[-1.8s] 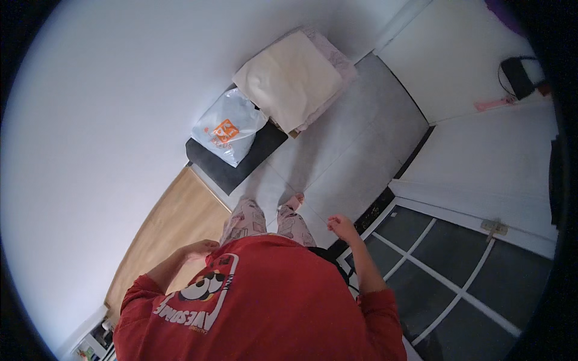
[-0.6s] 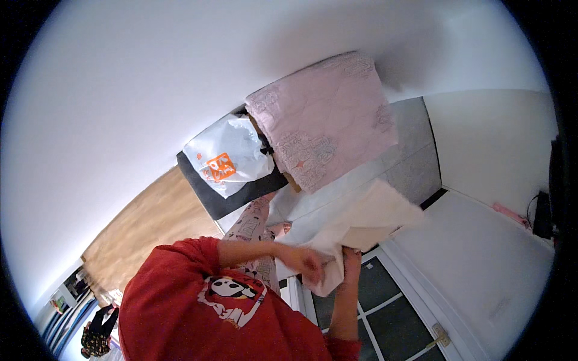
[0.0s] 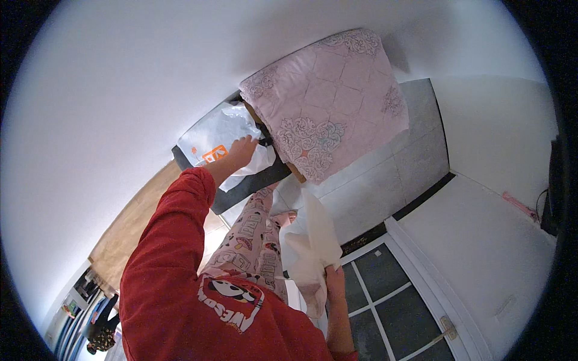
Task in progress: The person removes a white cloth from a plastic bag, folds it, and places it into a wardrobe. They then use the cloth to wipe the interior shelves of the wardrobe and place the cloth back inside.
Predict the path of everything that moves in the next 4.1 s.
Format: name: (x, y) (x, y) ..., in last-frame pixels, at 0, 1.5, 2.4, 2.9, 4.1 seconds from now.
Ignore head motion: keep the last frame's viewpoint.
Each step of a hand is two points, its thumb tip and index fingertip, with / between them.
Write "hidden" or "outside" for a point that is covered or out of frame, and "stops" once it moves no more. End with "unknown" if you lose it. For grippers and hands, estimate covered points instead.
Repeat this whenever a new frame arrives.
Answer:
cream white cloth: (309, 248) (340, 163) (324, 103) stops
white bag of clothes with orange logo and black handles: (226, 144) (212, 166) (224, 170) (241, 157) (246, 159)
left hand: (253, 152)/(256, 144) (162, 212)/(157, 186) (129, 249)/(128, 201) (183, 204)/(181, 185) (184, 181)/(179, 163)
right hand: (329, 262)/(328, 257) (335, 170)/(359, 152) (291, 154)/(287, 146) (290, 152)/(288, 144) (250, 149)/(249, 143)

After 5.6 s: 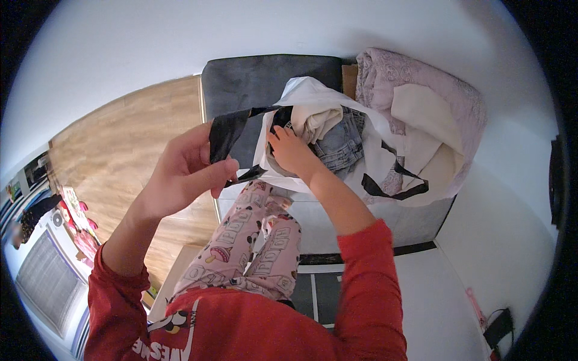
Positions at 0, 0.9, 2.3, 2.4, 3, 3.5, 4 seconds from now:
white bag of clothes with orange logo and black handles: (321, 140) (316, 137) (319, 178) (334, 201) (352, 133) (325, 121) (336, 144)
left hand: (232, 167)/(241, 132) (213, 151)/(221, 124) (233, 144)/(236, 170) (249, 162)/(260, 189) (242, 119)/(253, 93) (194, 161)/(214, 130) (177, 152)/(198, 121)
right hand: (277, 150)/(274, 134) (295, 134)/(295, 129) (311, 253)/(308, 240) (354, 243)/(354, 232) (336, 195)/(328, 188) (242, 128)/(242, 127) (318, 135)/(313, 120)

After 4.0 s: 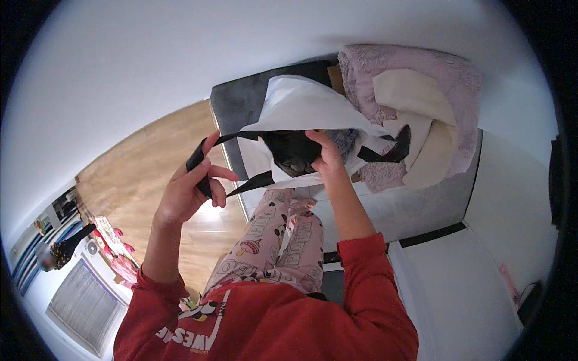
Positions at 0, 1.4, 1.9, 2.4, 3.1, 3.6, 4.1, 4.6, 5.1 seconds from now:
cream white cloth: (420, 122) (420, 122) (420, 122) (420, 122) (415, 119) (408, 302) outside outside outside
white bag of clothes with orange logo and black handles: (309, 134) (293, 139) (287, 131) (266, 125) (309, 117) (309, 128) stops
left hand: (202, 157)/(214, 135) (213, 172)/(230, 153) (201, 156)/(220, 145) (237, 130)/(244, 140) (330, 128)/(302, 129) (403, 317)/(443, 286) outside outside outside
right hand: (309, 131)/(305, 120) (285, 138)/(285, 126) (356, 134)/(360, 130) (305, 209)/(297, 192) (449, 157)/(449, 153) (465, 311)/(460, 296) outside outside outside

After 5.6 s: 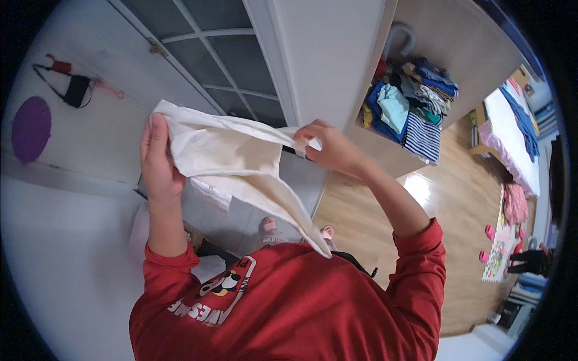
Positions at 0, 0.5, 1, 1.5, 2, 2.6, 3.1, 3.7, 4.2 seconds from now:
cream white cloth: (235, 162) (210, 183) (193, 155) (138, 143) (150, 137) (236, 147) (352, 187) (459, 185) (489, 161)
left hand: (154, 117)/(170, 112) (102, 109)/(121, 97) (35, 165)/(43, 152) unknown
right hand: (305, 148)/(296, 133) (239, 170)/(237, 127) (287, 17)/(285, 7) outside (170, 36)/(172, 38) (268, 108)/(268, 104) (415, 157)/(387, 158) (501, 166)/(497, 164) (523, 169)/(521, 166)

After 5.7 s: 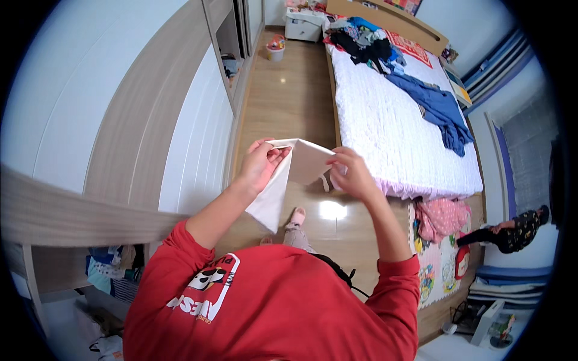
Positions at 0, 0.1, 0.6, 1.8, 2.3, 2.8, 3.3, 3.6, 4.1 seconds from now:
cream white cloth: (289, 171) (290, 139) (290, 64) outside outside outside outside outside (206, 1)
left hand: (272, 145)/(274, 140) (276, 112)/(275, 109) (258, 55)/(259, 56) (252, 7)/(248, 8) outside outside outside outside (209, 0)/(203, 1)
right hand: (335, 166)/(332, 163) (319, 140)/(318, 136) (314, 59)/(312, 57) outside outside outside outside outside outside/(228, 1)

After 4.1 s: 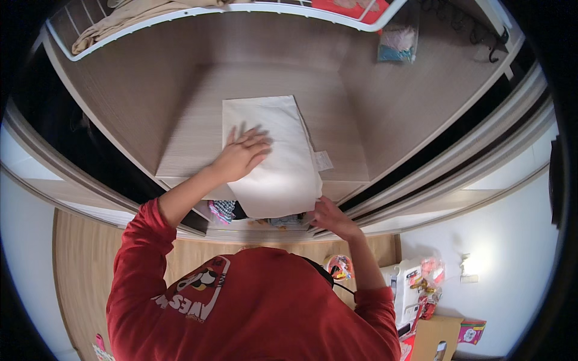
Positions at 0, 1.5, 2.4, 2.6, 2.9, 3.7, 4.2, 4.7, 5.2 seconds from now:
cream white cloth: (273, 155) (263, 137) (245, 155) (246, 157) (245, 159) (237, 178) (286, 170) (269, 193) outside
left hand: (264, 162)/(269, 148) (228, 145)/(246, 155) (216, 150)/(218, 148) (216, 157)/(221, 150) (213, 157)/(212, 158) (234, 167)/(231, 161) (253, 178)/(270, 159) (258, 209)/(268, 192) (180, 234)/(184, 224)
right hand: (318, 212)/(314, 199) (296, 114)/(286, 115) (248, 121)/(241, 103) (246, 124)/(237, 114) (239, 127)/(241, 124) (248, 189)/(246, 161) (312, 159)/(310, 144) (279, 200)/(279, 152) unknown

